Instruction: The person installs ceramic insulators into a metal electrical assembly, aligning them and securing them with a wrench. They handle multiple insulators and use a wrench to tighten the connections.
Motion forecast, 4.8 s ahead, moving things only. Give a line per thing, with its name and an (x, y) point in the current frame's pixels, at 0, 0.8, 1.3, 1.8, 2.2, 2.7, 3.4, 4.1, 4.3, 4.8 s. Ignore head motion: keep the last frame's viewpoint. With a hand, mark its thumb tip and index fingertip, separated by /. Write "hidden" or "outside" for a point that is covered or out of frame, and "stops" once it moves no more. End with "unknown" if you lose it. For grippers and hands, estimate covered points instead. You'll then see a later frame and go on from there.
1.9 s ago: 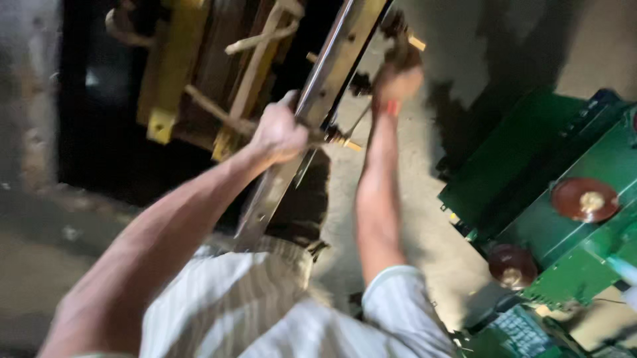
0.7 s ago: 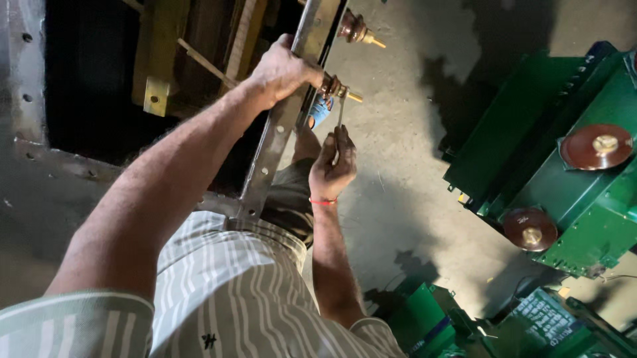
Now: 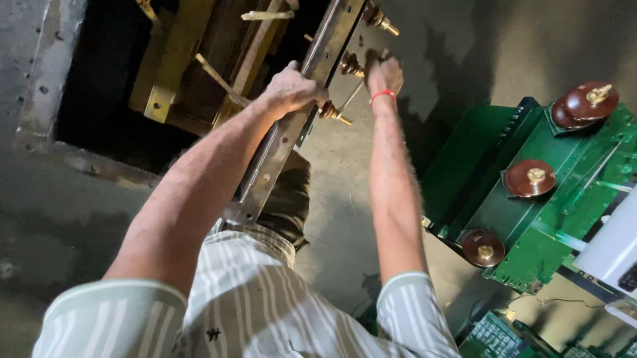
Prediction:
steel open-end wrench: (358, 87) (333, 154) (330, 148) (333, 144) (345, 133) (359, 107) (380, 114) (344, 110) (345, 110) (362, 69)
left hand: (325, 99)/(302, 77) (317, 102)/(302, 79) (315, 104)/(302, 80) (311, 114)/(294, 82) (316, 120)/(298, 93) (326, 107)/(299, 78) (329, 65)/(315, 34) (337, 67)/(321, 29) (337, 69)/(319, 32) (330, 76)/(313, 37)
right hand: (379, 39)/(386, 49) (333, 167)/(339, 156) (325, 167)/(333, 150) (338, 163)/(330, 155) (366, 144)/(346, 158) (384, 80)/(372, 92) (399, 129)/(391, 121) (327, 129)/(336, 120) (331, 124)/(337, 117) (375, 16)/(371, 9)

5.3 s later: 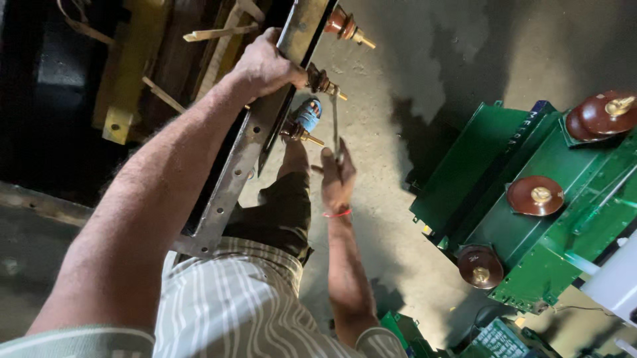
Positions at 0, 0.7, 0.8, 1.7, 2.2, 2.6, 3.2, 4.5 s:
steel open-end wrench: (335, 131) (369, 68) (353, 73) (327, 124) (354, 62) (421, 58) (340, 123) (385, 106)
left hand: (302, 83)/(286, 39) (303, 90)/(286, 44) (303, 88)/(285, 41) (307, 84)/(294, 42) (308, 89)/(292, 45) (312, 81)/(293, 45) (306, 84)/(289, 44) (309, 88)/(300, 63)
right hand: (335, 143)/(333, 131) (407, 4)/outside (380, 6)/outside (325, 136)/(329, 127) outside (465, 37)/(433, 51) (344, 146)/(342, 133) (412, 110)/(404, 109)

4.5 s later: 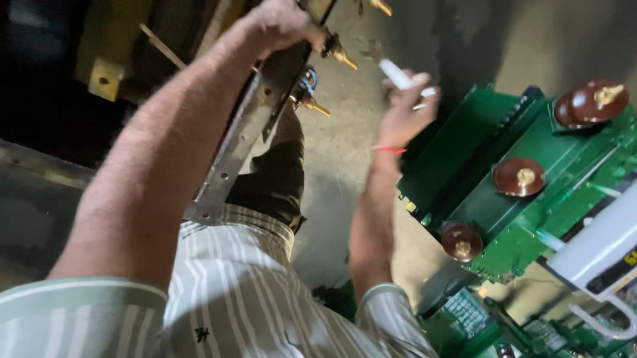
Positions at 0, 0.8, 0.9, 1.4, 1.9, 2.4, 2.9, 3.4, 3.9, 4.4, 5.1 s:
steel open-end wrench: (395, 75) (337, 85) (344, 83) (365, 28) (353, 92) (334, 88) (365, 60) (375, 63) (384, 42) (397, 18) (353, 51)
left hand: (321, 47)/(311, 19) (312, 51)/(297, 0) (311, 55)/(296, 5) (322, 48)/outside (317, 42)/outside (309, 51)/outside (311, 67)/(290, 9) (324, 31)/outside outside outside outside
right hand: (423, 80)/(414, 79) (340, 108)/(329, 101) (360, 104)/(340, 104) outside (363, 104)/(363, 95) (329, 105)/(329, 95) (397, 66)/(370, 79) (388, 42)/(383, 47) (389, 53)/(389, 43) outside (356, 47)/(340, 44)

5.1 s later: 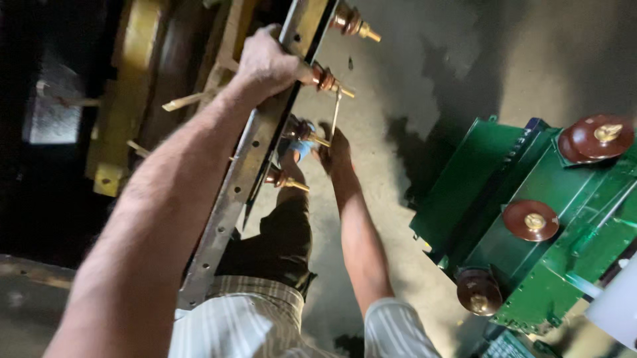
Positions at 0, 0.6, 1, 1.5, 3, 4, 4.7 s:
steel open-end wrench: (334, 119) (340, 117) (372, 52) (351, 52) (323, 130) (352, 75) (325, 113)
left hand: (313, 76)/(293, 42) (312, 71)/(293, 41) (303, 80)/(283, 50) (310, 81)/(286, 46) (302, 85)/(287, 68) (304, 81)/(281, 51) (307, 87)/(288, 61)
right hand: (337, 117)/(321, 115) (348, 128)/(352, 118) outside (351, 26)/(349, 13) (322, 149)/(328, 138) outside/(371, 3) (328, 95)/(316, 96)

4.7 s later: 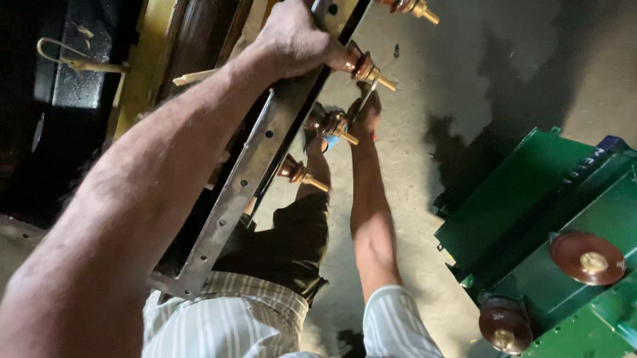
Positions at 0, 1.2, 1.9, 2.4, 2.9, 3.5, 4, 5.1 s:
steel open-end wrench: (364, 100) (410, 42) (408, 115) (373, 114) (417, 28) (499, 60) (368, 114) (428, 48)
left hand: (347, 65)/(329, 32) (352, 59)/(329, 22) (356, 61)/(333, 18) (351, 67)/(326, 16) (360, 43)/(333, 11) (354, 49)/(328, 13) (353, 54)/(336, 24) (347, 69)/(324, 30)
right hand: (371, 80)/(356, 80) outside (427, 132)/(427, 120) (376, 140)/(379, 127) outside (566, 62)/(541, 63) (365, 134)/(375, 121) (463, 13)/(455, 31)

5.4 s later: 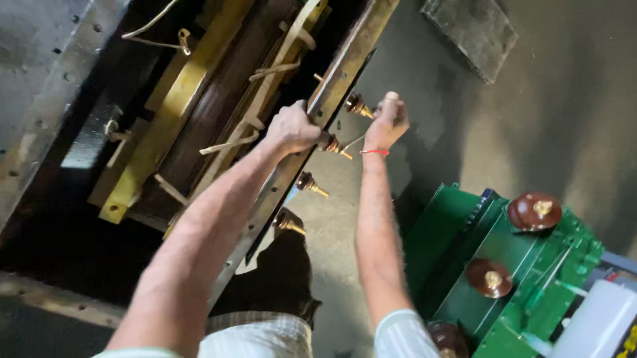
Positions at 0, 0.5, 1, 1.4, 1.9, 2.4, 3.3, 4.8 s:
steel open-end wrench: (365, 134) (403, 156) (365, 145) (359, 157) (359, 139) (368, 102) (375, 131) (358, 110)
left hand: (329, 139)/(308, 110) (331, 122)/(309, 61) (336, 99)/(319, 81) (344, 101)/(327, 85) (339, 100)/(323, 80) (340, 105)/(323, 87) (342, 99)/(323, 82) (338, 99)/(320, 86)
right hand: (395, 92)/(383, 108) (429, 173)/(415, 165) (364, 160)/(363, 153) (354, 175)/(354, 166) (353, 154)/(352, 148) (395, 42)/(387, 43) (391, 127)/(395, 121) (368, 51)/(362, 45)

